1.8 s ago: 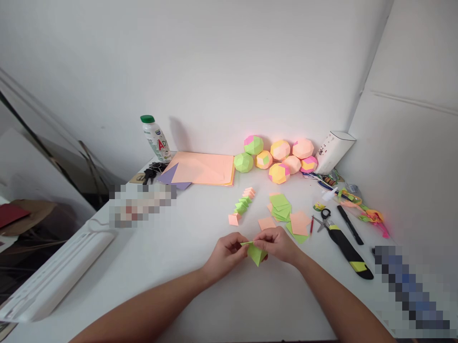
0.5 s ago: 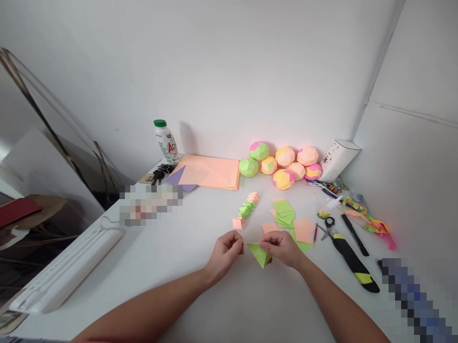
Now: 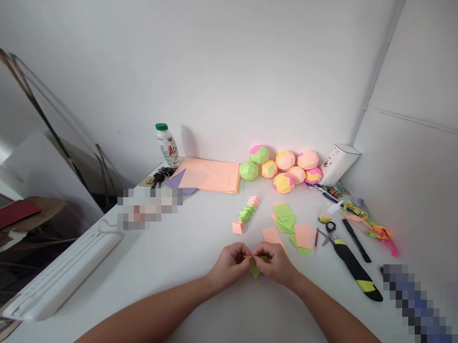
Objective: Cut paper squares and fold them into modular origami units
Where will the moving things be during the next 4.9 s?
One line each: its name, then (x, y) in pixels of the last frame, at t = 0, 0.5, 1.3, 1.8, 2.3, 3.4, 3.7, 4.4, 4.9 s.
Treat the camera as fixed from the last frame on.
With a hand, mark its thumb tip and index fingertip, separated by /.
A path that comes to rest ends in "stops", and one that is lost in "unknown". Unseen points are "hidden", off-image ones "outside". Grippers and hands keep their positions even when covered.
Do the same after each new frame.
green origami paper square: (255, 269) (254, 256) (251, 253) (252, 252) (251, 254) (252, 260) stops
left hand: (252, 258)/(249, 260) (251, 250)/(246, 253) (246, 242)/(243, 241) (249, 252)/(256, 241) (251, 251)/(255, 242) (254, 256)/(257, 261) (255, 255)/(254, 264) stops
right hand: (256, 260)/(255, 262) (267, 244)/(267, 246) (256, 251)/(253, 237) (254, 252)/(259, 257) (257, 248)/(262, 254) (258, 252)/(262, 253) (259, 253)/(263, 252) (261, 251)/(265, 252) (260, 251)/(260, 248)

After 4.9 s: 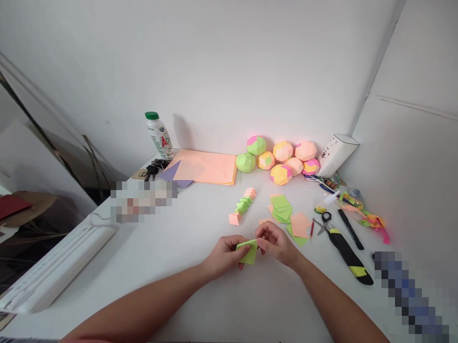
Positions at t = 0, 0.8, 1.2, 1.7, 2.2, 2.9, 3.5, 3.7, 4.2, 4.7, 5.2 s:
green origami paper square: (248, 252) (250, 253) (251, 252) (252, 251) (251, 250) (250, 249) (249, 248) (248, 242) (250, 238) (249, 242) (249, 244)
left hand: (253, 246)/(252, 255) (252, 243)/(250, 251) (252, 244)/(250, 252) (251, 241)/(243, 246) (249, 242)/(246, 244) (243, 239)/(241, 244) (247, 246)/(242, 247) (244, 237)/(238, 241) (240, 231)/(238, 240) (245, 230)/(251, 238) (247, 237)/(245, 229)
right hand: (257, 241)/(256, 238) (254, 243)/(251, 247) (254, 244)/(252, 247) (254, 243)/(253, 246) (253, 243)/(251, 247) (254, 243)/(254, 247) (257, 243)/(257, 246) (265, 228)/(267, 234) (260, 231)/(262, 238) (257, 235)/(253, 230) (255, 236)/(253, 237)

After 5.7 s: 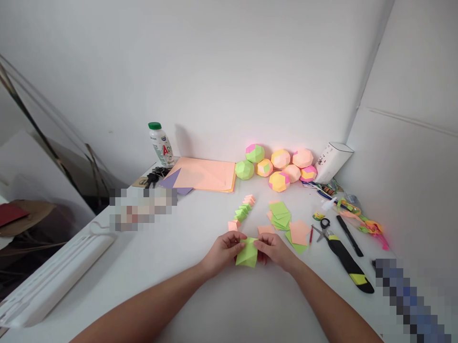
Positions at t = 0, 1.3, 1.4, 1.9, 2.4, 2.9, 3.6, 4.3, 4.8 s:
green origami paper square: (247, 252) (248, 253) (248, 254) (247, 253) (246, 254) (244, 253) (247, 254) (249, 264) (250, 249)
left hand: (247, 241)/(245, 241) (248, 250)/(249, 241) (248, 251)/(251, 242) (248, 250)/(251, 242) (248, 250)/(249, 242) (246, 247)/(246, 240) (248, 249)/(253, 252) (249, 250)/(247, 260) (248, 246)/(246, 252)
right hand: (254, 241)/(256, 249) (253, 247)/(255, 251) (252, 248)/(254, 251) (252, 247)/(252, 244) (251, 249)/(249, 247) (248, 256)/(245, 246) (250, 250)/(248, 250) (250, 250)/(252, 256) (255, 242)/(250, 244)

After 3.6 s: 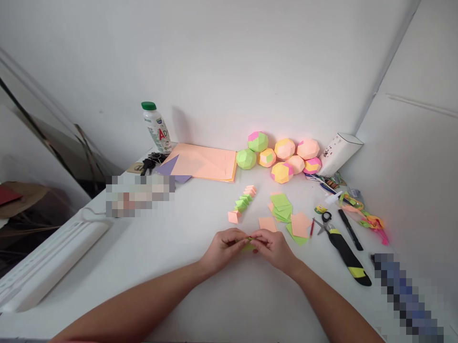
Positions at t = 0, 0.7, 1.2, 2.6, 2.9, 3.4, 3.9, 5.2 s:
green origami paper square: (248, 246) (250, 255) (251, 241) (248, 244) stops
left hand: (249, 241)/(254, 244) (250, 242)/(247, 252) (249, 238)/(247, 243) (249, 240)/(249, 235) (250, 242)/(250, 233) (250, 240)/(249, 235) (249, 242)/(252, 244) (241, 237)/(248, 239)
right hand: (251, 242)/(248, 241) (251, 242)/(253, 248) (256, 235)/(251, 236) (254, 242)/(248, 237) (254, 241)/(247, 238) (251, 243)/(244, 242) (253, 242)/(249, 246) (262, 241)/(254, 245)

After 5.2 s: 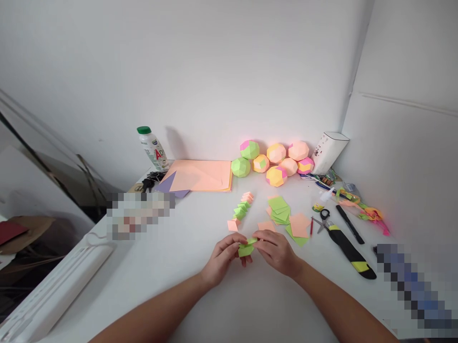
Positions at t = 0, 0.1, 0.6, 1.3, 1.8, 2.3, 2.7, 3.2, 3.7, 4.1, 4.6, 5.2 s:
left hand: (240, 243)/(247, 244) (243, 244)/(248, 246) (248, 247)/(249, 243) (248, 245)/(247, 242) (251, 251)/(251, 242) (250, 250)/(247, 249) (251, 248)/(245, 239) (247, 240)/(245, 249) (247, 241)/(243, 251) (250, 243)/(245, 251) (251, 248)/(253, 251) (252, 245)/(253, 252)
right hand: (260, 244)/(253, 249) (260, 244)/(253, 248) (259, 247)/(253, 246) (254, 247)/(253, 248) (254, 246)/(254, 242) (253, 246)/(252, 248) (251, 248)/(249, 246) (249, 252)/(252, 246) (254, 254)/(246, 258) (252, 251)/(247, 257) (255, 249)/(254, 257) (252, 249)/(255, 254)

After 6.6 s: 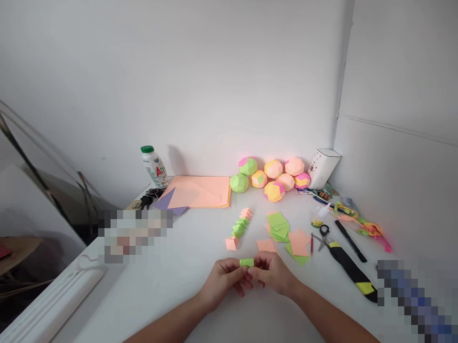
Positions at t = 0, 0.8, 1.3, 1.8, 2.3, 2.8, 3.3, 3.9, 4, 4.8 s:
left hand: (250, 266)/(249, 275) (247, 264)/(242, 272) (246, 261)/(241, 270) (244, 258)/(245, 263) (247, 264)/(253, 260) (249, 270)/(250, 253) (249, 271)/(254, 265) (246, 259)/(245, 271) (246, 260)/(242, 271) (246, 259)/(242, 268)
right hand: (248, 270)/(254, 273) (250, 271)/(255, 275) (250, 268)/(257, 274) (251, 270)/(249, 275) (249, 266)/(250, 269) (250, 273)/(253, 275) (259, 277)/(257, 279) (250, 269)/(248, 261) (251, 273)/(246, 262) (252, 269)/(245, 274)

